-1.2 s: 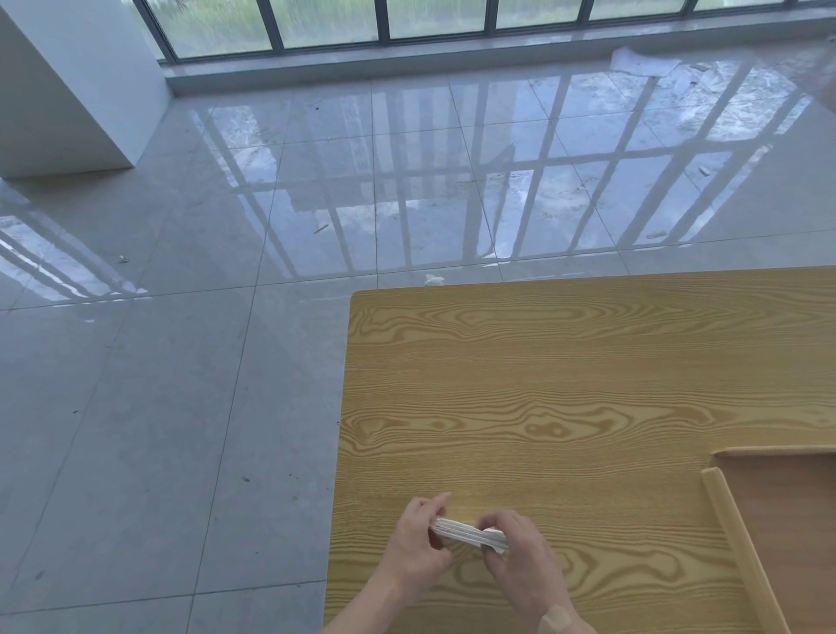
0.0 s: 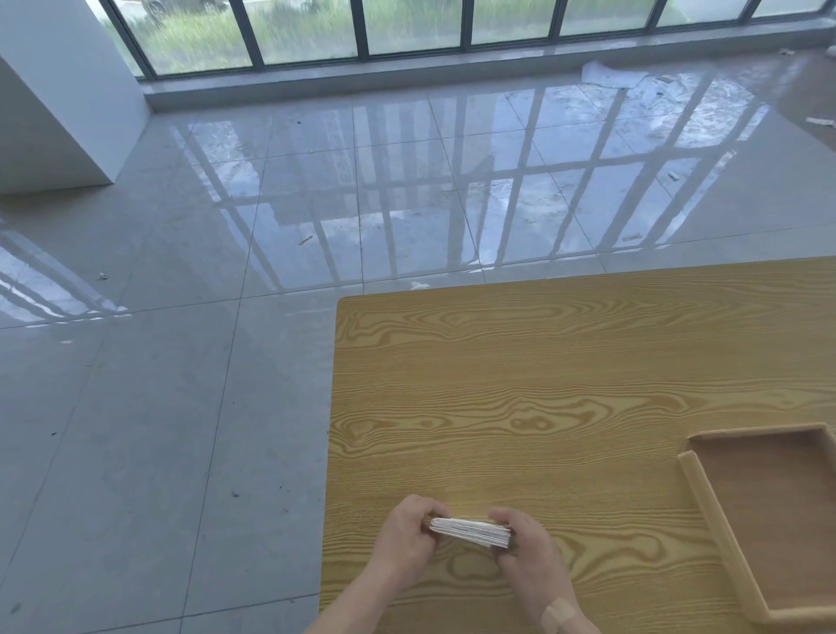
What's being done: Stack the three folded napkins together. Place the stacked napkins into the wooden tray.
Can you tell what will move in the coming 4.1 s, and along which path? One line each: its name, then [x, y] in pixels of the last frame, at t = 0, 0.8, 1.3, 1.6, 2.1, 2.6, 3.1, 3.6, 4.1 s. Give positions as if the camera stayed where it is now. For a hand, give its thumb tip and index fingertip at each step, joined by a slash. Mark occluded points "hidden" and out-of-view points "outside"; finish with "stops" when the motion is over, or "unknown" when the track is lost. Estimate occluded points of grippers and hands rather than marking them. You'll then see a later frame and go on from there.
stack of folded white napkins: [469, 531] [480, 519] [567, 535] [733, 578] outside outside [826, 516] [805, 508] [805, 504]
left hand: [435, 534]/[452, 519] [446, 528]/[466, 506] [531, 533]/[536, 519] [699, 576]/[699, 563] outside outside [787, 519]/[792, 514] [773, 519]/[777, 514] [767, 510]/[770, 502]
right hand: [498, 555]/[483, 520] [507, 541]/[495, 521] [600, 551]/[597, 537] [792, 607]/[787, 590] outside outside outside outside [835, 502]/[829, 498]

